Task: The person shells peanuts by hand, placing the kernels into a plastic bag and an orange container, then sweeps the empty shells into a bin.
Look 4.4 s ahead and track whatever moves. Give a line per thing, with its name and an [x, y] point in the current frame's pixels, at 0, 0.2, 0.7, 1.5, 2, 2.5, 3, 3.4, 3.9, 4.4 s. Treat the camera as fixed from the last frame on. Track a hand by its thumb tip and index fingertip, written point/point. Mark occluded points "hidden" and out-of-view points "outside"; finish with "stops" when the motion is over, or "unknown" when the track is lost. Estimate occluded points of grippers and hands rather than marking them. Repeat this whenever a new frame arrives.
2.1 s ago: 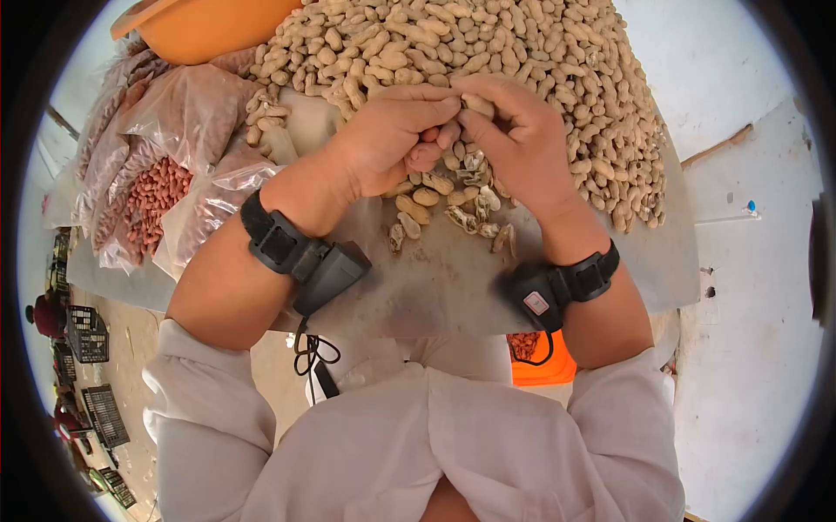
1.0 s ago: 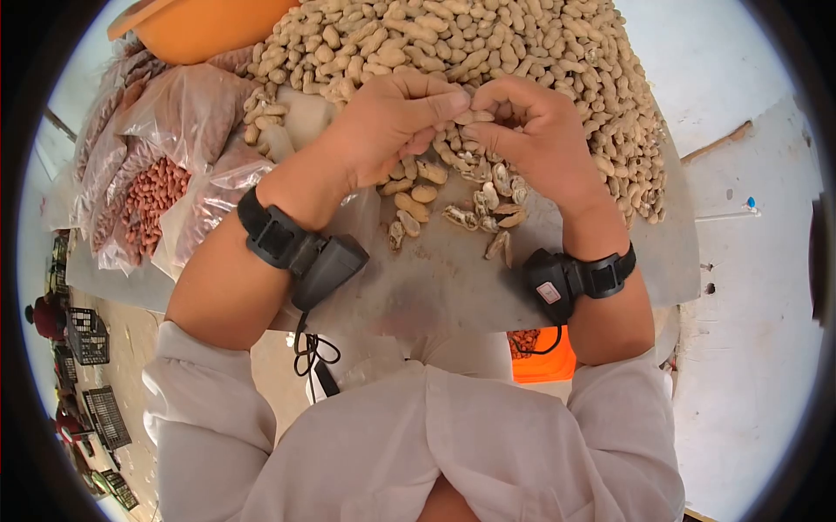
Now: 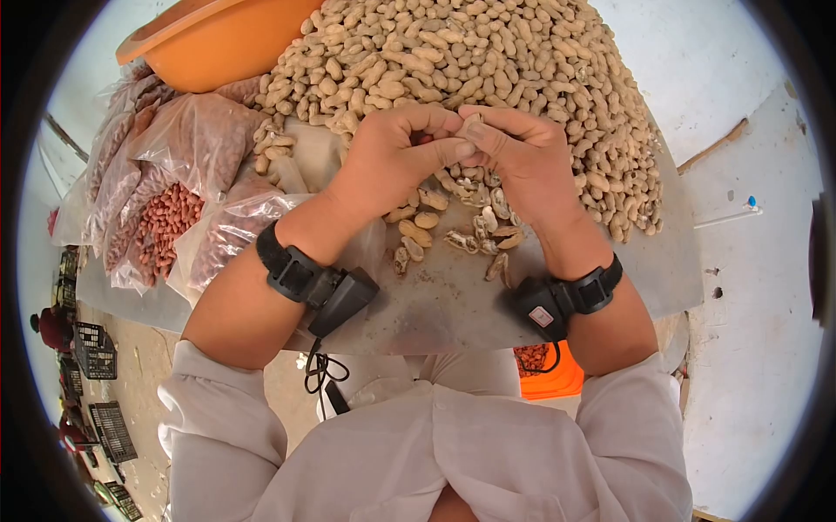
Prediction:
peanut pod: [432, 200] [432, 200] [432, 200] [432, 200] [428, 202] [457, 133] [460, 136] [464, 130] [470, 123] [485, 222]
left hand: [466, 148]/[463, 138] [462, 141]/[456, 133] [459, 135]/[455, 129] [417, 90]/[444, 102] [393, 81]/[427, 92] [443, 113]/[454, 115] [465, 148]/[451, 153] [459, 134]/[447, 153] [459, 133]/[450, 151] [431, 101]/[449, 126]
right hand: [478, 126]/[461, 115] [478, 126]/[459, 112] [477, 125]/[460, 115] [505, 163]/[489, 162] [447, 202]/[448, 192] [469, 149]/[476, 140] [459, 163]/[455, 126] [461, 152]/[455, 117] [464, 147]/[460, 109] [507, 224]/[493, 206]

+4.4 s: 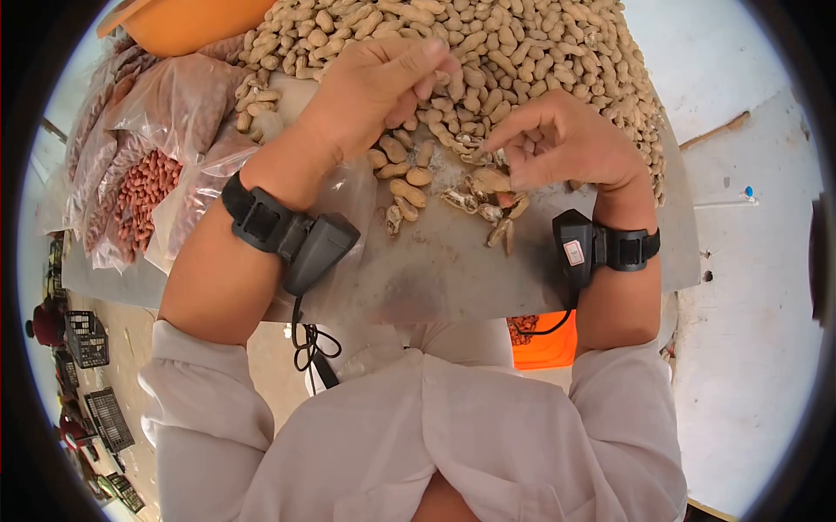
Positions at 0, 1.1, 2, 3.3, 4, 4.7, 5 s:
peanut pod: [419, 176] [480, 65] [467, 73] [459, 75] [466, 148] hidden hidden
peanut pod: hidden hidden hidden hidden hidden [444, 128] [461, 97]
left hand: [436, 43]/[454, 73] [445, 63]/[455, 58] [459, 74]/[458, 69] [439, 67]/[453, 77] [425, 55]/[443, 58] stops
right hand: [515, 182]/[499, 162] [497, 74]/[485, 55] [478, 81]/[474, 63] [471, 85]/[469, 64] [475, 139]/[469, 132] [459, 130]/[446, 116] [469, 104]/[466, 93]

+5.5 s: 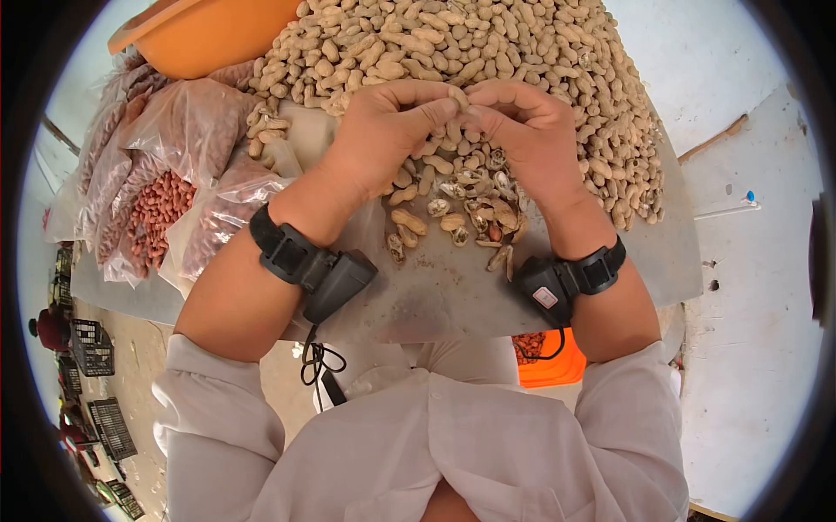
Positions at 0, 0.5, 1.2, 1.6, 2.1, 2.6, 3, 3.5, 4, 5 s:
peanut pod: [458, 99] [459, 107] [466, 99] [441, 115] [451, 107] [445, 119] [478, 132] hidden hidden hidden
peanut pod: hidden hidden hidden hidden hidden hidden hidden hidden [440, 158] [454, 110]
handful of red peanut kernels: hidden hidden hidden [424, 127] [423, 130] [425, 133] hidden hidden hidden [413, 110]
left hand: [452, 105]/[455, 100] [453, 110]/[459, 115] [446, 100]/[461, 99] [432, 103]/[429, 122] [433, 103]/[436, 119] [438, 109]/[451, 120] [474, 142]/[472, 145] [458, 133]/[463, 143] [420, 75]/[440, 81] [454, 111]/[455, 103]
right hand: [471, 111]/[474, 104] [460, 120]/[460, 113] [477, 104]/[475, 90] [459, 125]/[453, 109] [470, 114]/[465, 95] [463, 124]/[456, 102] [490, 134]/[473, 119] [472, 142]/[468, 142] [449, 169]/[455, 157] [464, 122]/[459, 117]

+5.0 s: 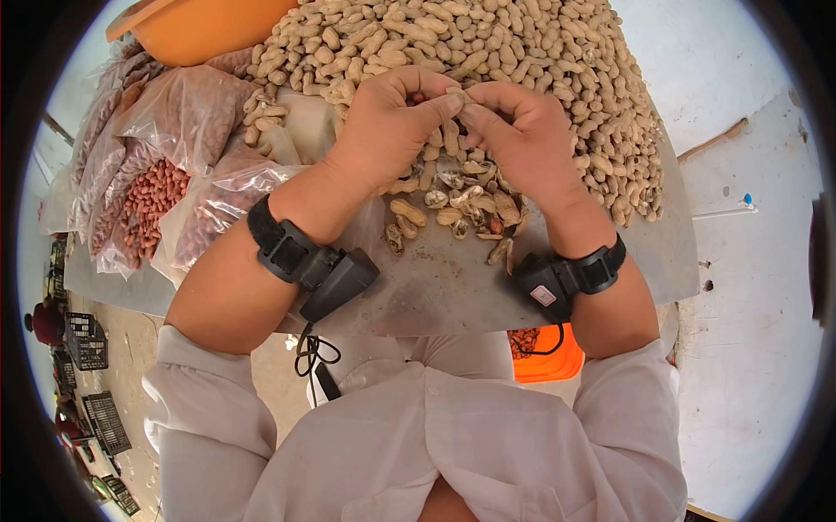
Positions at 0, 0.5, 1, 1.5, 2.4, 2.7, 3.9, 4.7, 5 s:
peanut pod: [458, 99] [462, 99] [474, 92] [446, 106] hidden hidden hidden hidden hidden
peanut pod: hidden hidden hidden hidden hidden hidden [450, 152] [478, 102] [465, 110]
handful of red peanut kernels: [417, 98] [417, 99] [424, 112] [431, 125] [435, 137] [434, 144] [399, 107] [412, 103] [417, 102]
left hand: [458, 100]/[459, 92] [461, 102]/[462, 95] [455, 93]/[466, 83] [439, 84]/[447, 113] [427, 73]/[473, 121] [434, 73]/[470, 133] [390, 48]/[439, 65] [467, 95]/[474, 90] [463, 101]/[463, 106]
right hand: [468, 111]/[463, 107] [469, 111]/[465, 112] [492, 85]/[478, 85] [472, 107]/[465, 89] [469, 129]/[458, 116] [465, 139]/[460, 130] [469, 150]/[457, 133] [486, 104]/[480, 95] [471, 117]/[460, 86]

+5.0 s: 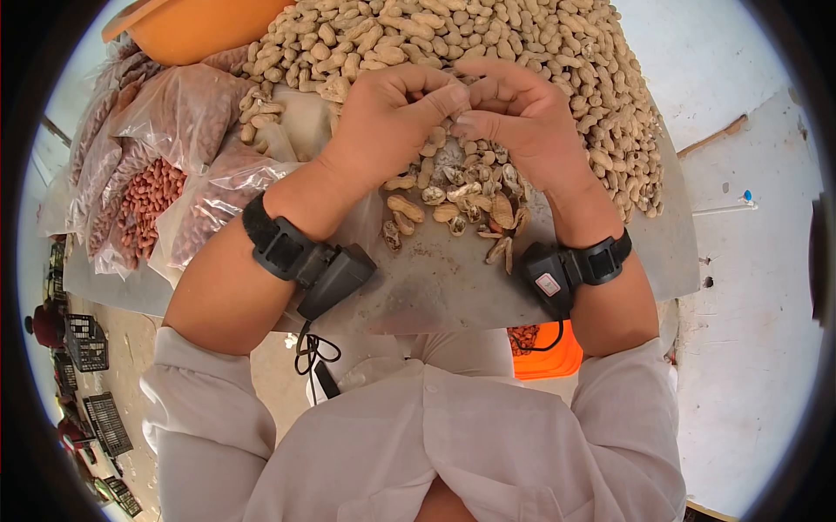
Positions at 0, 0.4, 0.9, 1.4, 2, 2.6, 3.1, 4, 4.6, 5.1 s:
peanut pod: [462, 104] [462, 102] [464, 94] [472, 98] [465, 92] [494, 95] [479, 102] [481, 92] [495, 101] hidden
handful of red peanut kernels: [414, 97] [417, 95] [413, 92] [414, 94] hidden hidden hidden [436, 130] stops
left hand: [460, 95]/[460, 100] [459, 90]/[459, 103] [462, 81]/[460, 93] [458, 78]/[456, 94] [444, 68]/[450, 89] [476, 103]/[476, 109] [461, 85]/[465, 109] [443, 90]/[460, 109] [436, 77]/[479, 108] [426, 70]/[474, 104]
right hand: [468, 112]/[457, 80] [462, 115]/[450, 80] [465, 101]/[466, 94] [463, 105]/[470, 100] [469, 100]/[477, 94] [492, 109]/[492, 85] [476, 109]/[480, 88] [487, 108]/[480, 84] [503, 105]/[495, 96] [476, 126]/[464, 119]

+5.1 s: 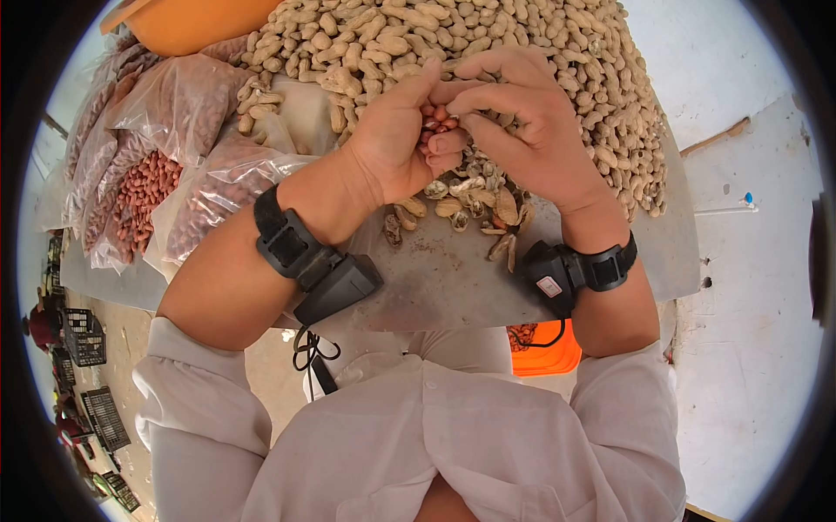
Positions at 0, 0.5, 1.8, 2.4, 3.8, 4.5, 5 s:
peanut pod: hidden hidden [448, 147] [441, 139] [480, 78] [464, 89] [473, 97]
handful of red peanut kernels: [435, 123] [441, 124] [386, 71] [391, 76] [419, 84] [431, 101] [393, 83]
left hand: [431, 60]/[480, 96] [443, 66]/[473, 103] [388, 28]/[423, 35] [401, 36]/[431, 38] [461, 85]/[465, 76] [436, 65]/[455, 78] [403, 42]/[424, 46]
right hand: [482, 119]/[469, 111] [479, 115]/[474, 113] [484, 134]/[469, 128] [462, 142]/[452, 128] [491, 78]/[482, 75] [482, 97]/[474, 86] [496, 95]/[485, 80]

